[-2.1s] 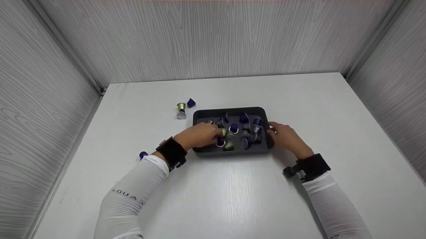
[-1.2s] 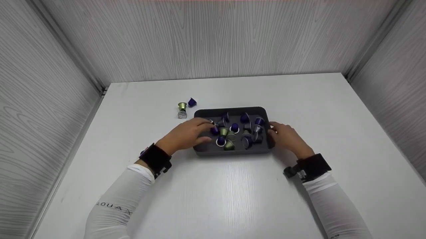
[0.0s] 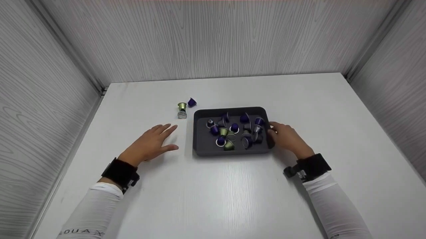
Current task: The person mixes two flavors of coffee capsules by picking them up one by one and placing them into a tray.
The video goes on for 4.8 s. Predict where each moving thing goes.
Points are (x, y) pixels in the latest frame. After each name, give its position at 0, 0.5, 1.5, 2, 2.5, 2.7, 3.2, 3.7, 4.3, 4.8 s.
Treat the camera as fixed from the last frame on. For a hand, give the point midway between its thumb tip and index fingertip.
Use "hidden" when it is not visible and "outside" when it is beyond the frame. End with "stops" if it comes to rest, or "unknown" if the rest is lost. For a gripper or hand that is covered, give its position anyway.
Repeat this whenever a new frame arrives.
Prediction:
purple coffee capsule: hidden hidden (146, 154) (145, 153) (148, 145) (151, 142) (162, 135) (176, 128) (197, 127) (211, 132)
left hand: (175, 133) (162, 141) (148, 153) (145, 150) (148, 144) (151, 141) (162, 134) (176, 128) (197, 126) (209, 129)

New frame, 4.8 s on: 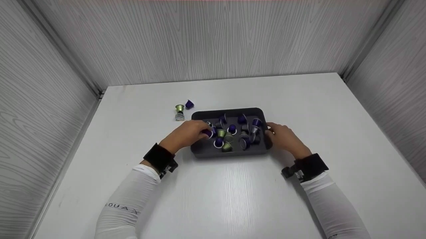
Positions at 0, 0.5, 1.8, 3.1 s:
left hand: (207, 131) (209, 137) (211, 119) (185, 106)

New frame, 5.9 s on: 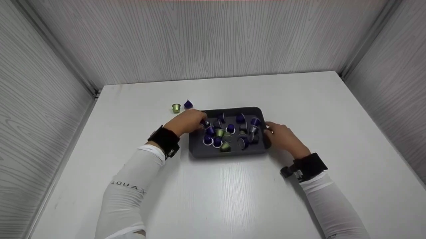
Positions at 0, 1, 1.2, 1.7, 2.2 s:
left hand: (201, 122) (200, 127) (202, 125) (197, 114) (190, 103)

